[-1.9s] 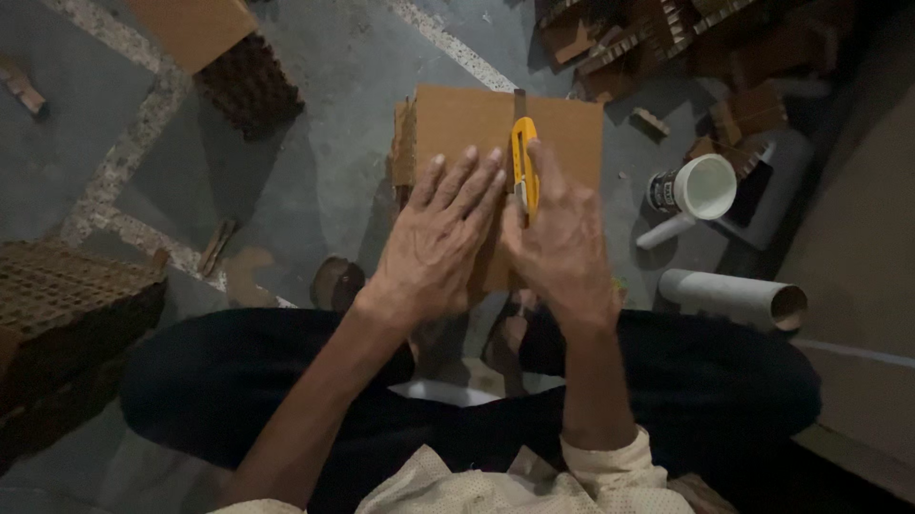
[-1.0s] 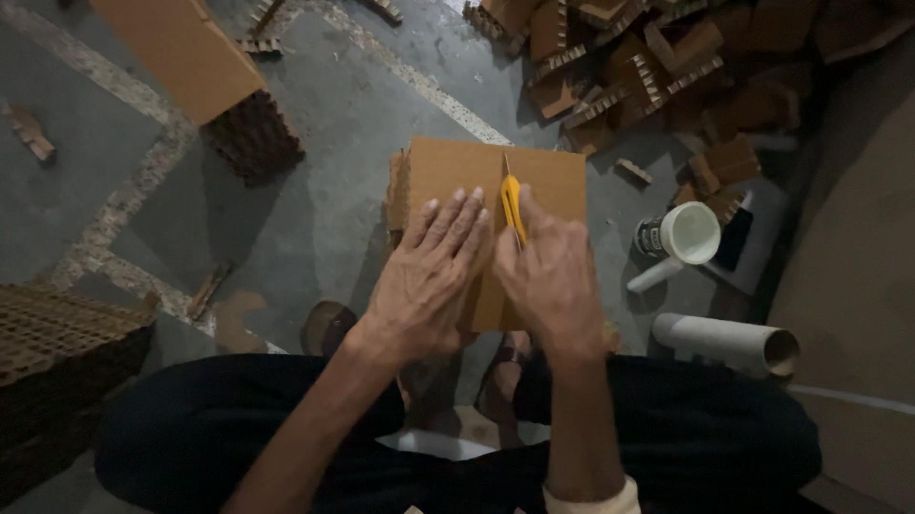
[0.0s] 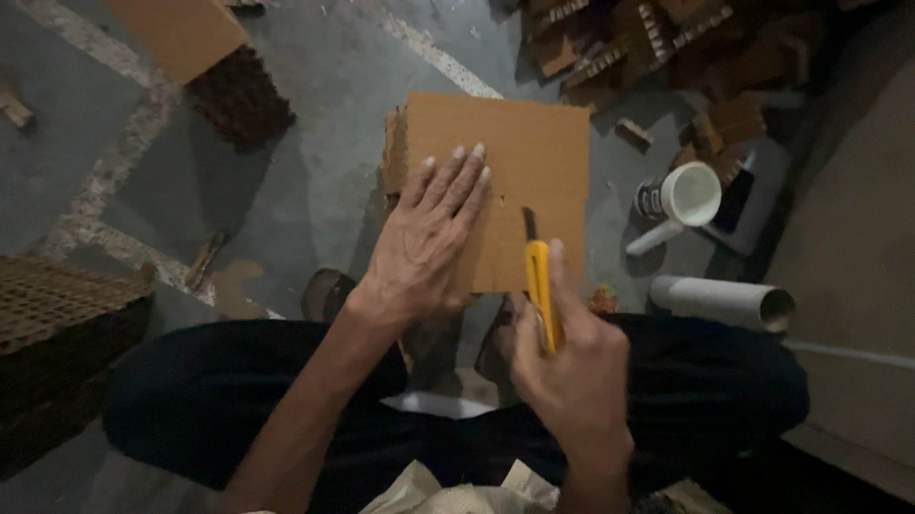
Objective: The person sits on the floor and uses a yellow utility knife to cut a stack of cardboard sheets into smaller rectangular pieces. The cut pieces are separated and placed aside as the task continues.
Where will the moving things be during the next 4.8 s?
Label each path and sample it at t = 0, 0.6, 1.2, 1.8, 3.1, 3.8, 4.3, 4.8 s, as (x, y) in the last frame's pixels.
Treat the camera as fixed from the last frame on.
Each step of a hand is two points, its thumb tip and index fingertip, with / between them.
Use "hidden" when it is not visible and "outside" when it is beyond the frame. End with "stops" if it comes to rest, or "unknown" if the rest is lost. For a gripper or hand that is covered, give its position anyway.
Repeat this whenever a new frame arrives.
yellow utility knife: (542, 288) (516, 268) (511, 308) (563, 277) (586, 217) (597, 217) stops
left hand: (455, 292)/(483, 169) (464, 283)/(481, 170) (455, 273)/(476, 167) (467, 297)/(494, 183) (466, 300)/(491, 180) (473, 305)/(494, 180) (465, 232)/(428, 160) (458, 230)/(416, 164)
right hand: (523, 306)/(558, 240) (511, 289)/(524, 230) (506, 335)/(518, 273) (555, 294)/(588, 242) (547, 231)/(596, 189) (543, 233)/(584, 200) (543, 234)/(582, 208) (543, 231)/(577, 221)

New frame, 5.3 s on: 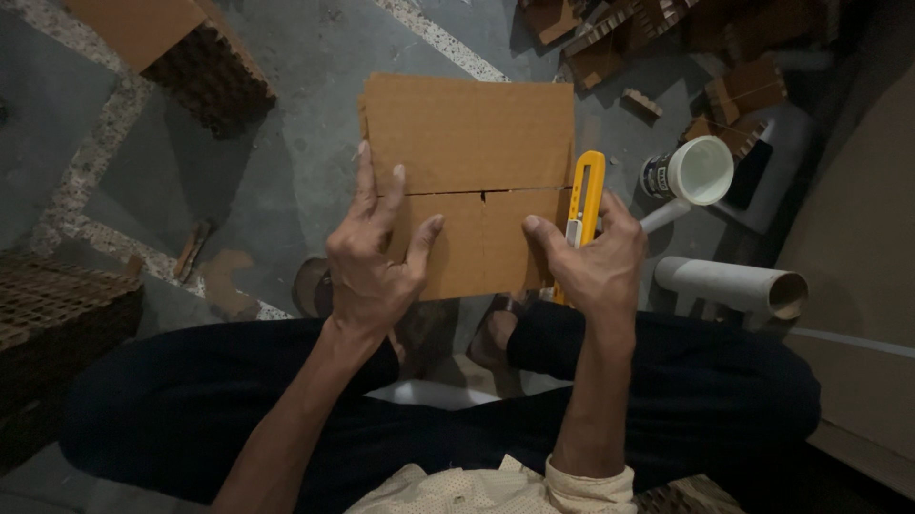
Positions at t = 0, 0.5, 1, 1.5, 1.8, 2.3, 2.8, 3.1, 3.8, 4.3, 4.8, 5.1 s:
yellow utility knife: (585, 203) (585, 201) (579, 198) (582, 195) (537, 196) (509, 161) (509, 159) (513, 156) (519, 156) (518, 225) (526, 299) (530, 328)
left hand: (440, 223)/(404, 163) (483, 289)/(416, 182) (484, 313)/(455, 179) (488, 288)/(459, 178) (491, 287)/(459, 178) (492, 285)/(459, 177) (497, 286)/(457, 173) (495, 287)/(457, 174) (494, 287)/(458, 176) (491, 280)/(459, 175) (506, 295)/(458, 180) (503, 301)/(456, 182)
right hand: (533, 219)/(569, 215) (533, 222)/(571, 206) (527, 218)/(565, 185) (537, 212)/(590, 176) (522, 212)/(561, 157) (500, 177)/(523, 124) (501, 177)/(520, 123) (506, 174)/(520, 118) (515, 172)/(525, 116) (513, 243)/(519, 183) (516, 316)/(528, 257) (518, 346)/(530, 287)

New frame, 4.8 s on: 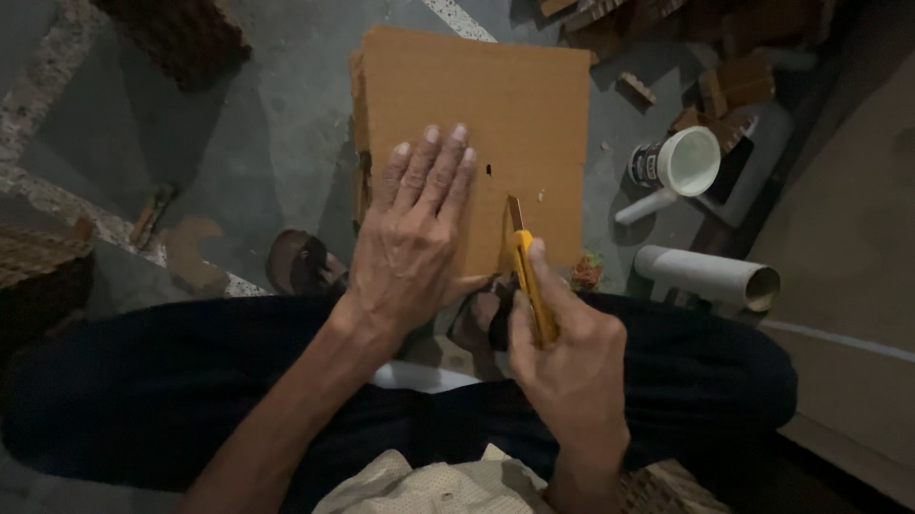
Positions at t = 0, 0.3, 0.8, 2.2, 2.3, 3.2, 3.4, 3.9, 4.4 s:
yellow utility knife: (533, 283) (535, 312) (536, 344) (524, 132) (523, 127) (530, 286) (527, 308) (511, 312) (506, 315)
left hand: (506, 277)/(464, 153) (503, 282)/(462, 156) (511, 275)/(461, 152) (505, 268)/(461, 154) (501, 278)/(461, 155) (499, 272)/(462, 150) (491, 265)/(463, 152) (495, 259)/(458, 149) (485, 259)/(462, 147)
right hand: (521, 299)/(537, 240) (522, 330)/(538, 270) (521, 361)/(537, 302) (517, 150)/(539, 86) (520, 150)/(539, 91) (524, 310)/(530, 248) (517, 328)/(532, 273) (499, 327)/(519, 281) (490, 323)/(514, 280)

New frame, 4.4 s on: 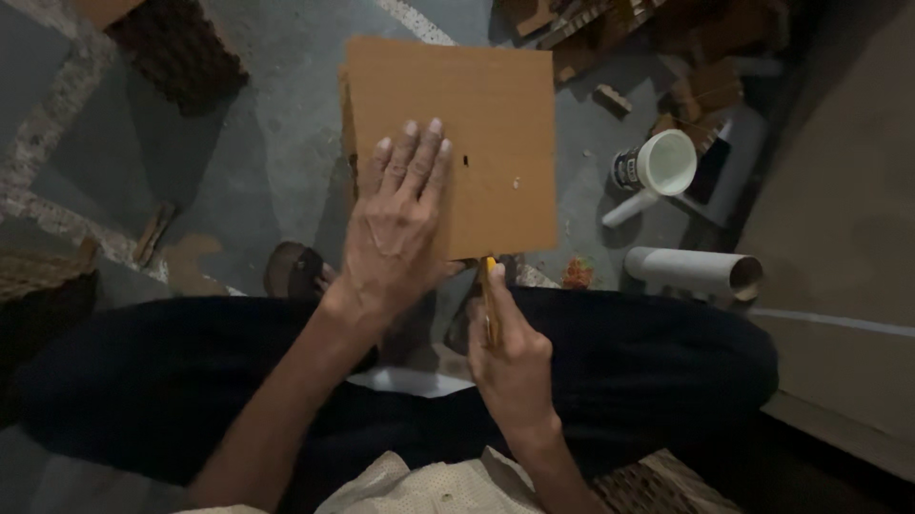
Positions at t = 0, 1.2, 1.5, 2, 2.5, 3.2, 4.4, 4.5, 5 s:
yellow utility knife: (492, 300) (590, 281) (644, 281) (542, 312) (748, 231) (597, 152) (568, 189) (567, 201) (572, 261)
cardboard piece with small notch: (457, 206) (487, 303) (495, 277) (462, 245) (444, 266) (114, 184) (184, 178) stops
scored rectangular cardboard piece: (452, 99) (452, 99) (452, 99) (452, 99) (452, 99) (452, 99) (432, 230) (433, 236) (462, 255)
thin honeycomb cardboard strip: hidden hidden (483, 298) (489, 260) (681, 211) hidden hidden hidden hidden
left hand: (470, 248)/(441, 139) (473, 334)/(471, 281) (488, 297)/(445, 265) (493, 335)/(463, 265) (415, 333)/(407, 237) (40, 185)/outside (431, 215)/(416, 184) (424, 231)/(406, 177) (447, 318)/(435, 185)
right hand: (477, 310)/(497, 265) (584, 259)/(553, 256) (619, 245)/(614, 243) (481, 285)/(522, 242) (717, 188)/(736, 162) (558, 104)/(562, 85) (509, 176)/(528, 153) (496, 200)/(545, 186) (525, 240)/(530, 229)

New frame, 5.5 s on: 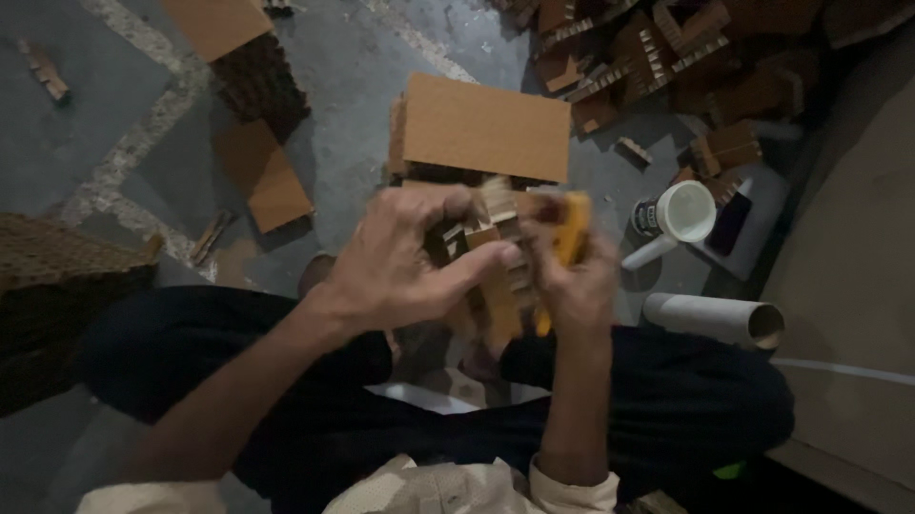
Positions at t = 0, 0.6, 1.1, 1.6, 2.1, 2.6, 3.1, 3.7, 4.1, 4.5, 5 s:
yellow utility knife: (566, 250) (561, 266) (752, 167) (622, 218) (577, 229) (570, 232) (586, 234) (592, 242) (578, 244) (580, 246) (589, 238)
cardboard piece with small notch: (265, 176) (265, 176) (265, 176) (265, 176) (265, 176) (265, 176) (265, 176) (178, 141) (255, 246) (217, 186) (203, 204)
scored rectangular cardboard piece: (486, 257) (480, 225) (297, 101) (232, 177) (242, 198) (232, 204) (214, 181) (190, 171) (190, 171) (190, 171) hidden
thin honeycomb cardboard strip: (495, 286) (524, 212) (682, 140) (522, 110) (401, 87) stops
left hand: (494, 254)/(481, 237) (495, 269)/(507, 223) (304, 148)/(314, 108) (238, 167)/(232, 174) (280, 202)/(255, 206) (264, 230)/(253, 216) (247, 212)/(248, 197) (248, 177)/(242, 172) (267, 274)/(269, 266) (236, 189)/(216, 189) (276, 234)/(219, 188)
right hand: (533, 230)/(545, 223) (521, 214)/(536, 201) (780, 121)/(733, 109) (603, 168)/(607, 141) (540, 200)/(550, 180) (534, 206)/(541, 188) (548, 208)/(555, 192) (553, 218)/(564, 201) (540, 220)/(550, 201) (544, 225)/(555, 206) (551, 215)/(570, 195)

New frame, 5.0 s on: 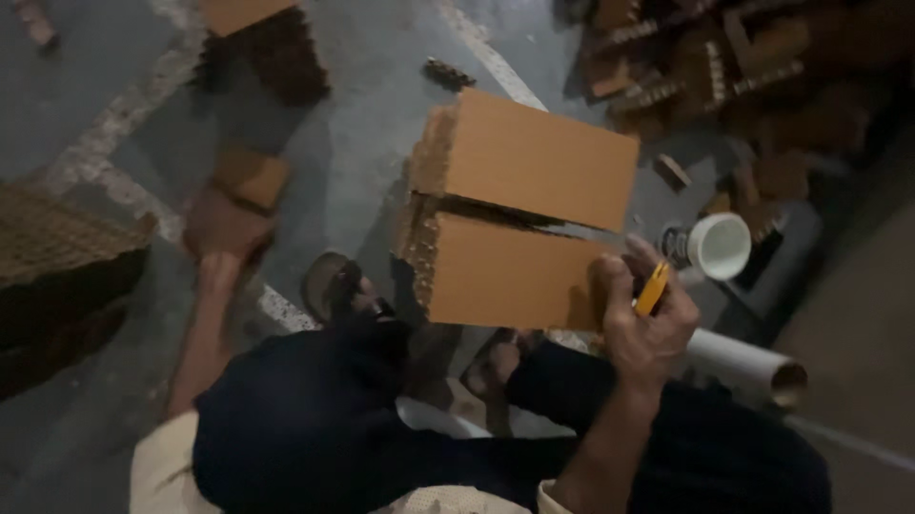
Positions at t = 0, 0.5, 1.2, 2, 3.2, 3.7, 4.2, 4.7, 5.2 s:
yellow utility knife: (652, 290) (672, 287) (659, 319) (654, 263) (606, 297) (610, 301) (615, 306) (619, 246) (576, 194)
cardboard piece with small notch: (243, 190) (300, 225) stops
plain rectangular cardboard piece: (520, 274) (520, 274) (554, 266) (532, 234) (525, 247) (531, 252) (531, 257) stops
left hand: (300, 212)/(245, 155) (328, 156)/(236, 59) (445, 280)/(480, 220) (480, 123)/(469, 51) (525, 204)/(538, 90) (520, 241)/(556, 134) (540, 237)/(554, 162) (539, 231)/(548, 179) (525, 230)/(540, 192)
right hand: (616, 259)/(638, 239) (616, 287)/(700, 243) (594, 316)/(682, 271) (594, 252)/(663, 227) (565, 303)/(620, 262) (575, 306)/(626, 263) (577, 312)/(630, 269) (613, 262)/(650, 218) (580, 192)/(598, 160)

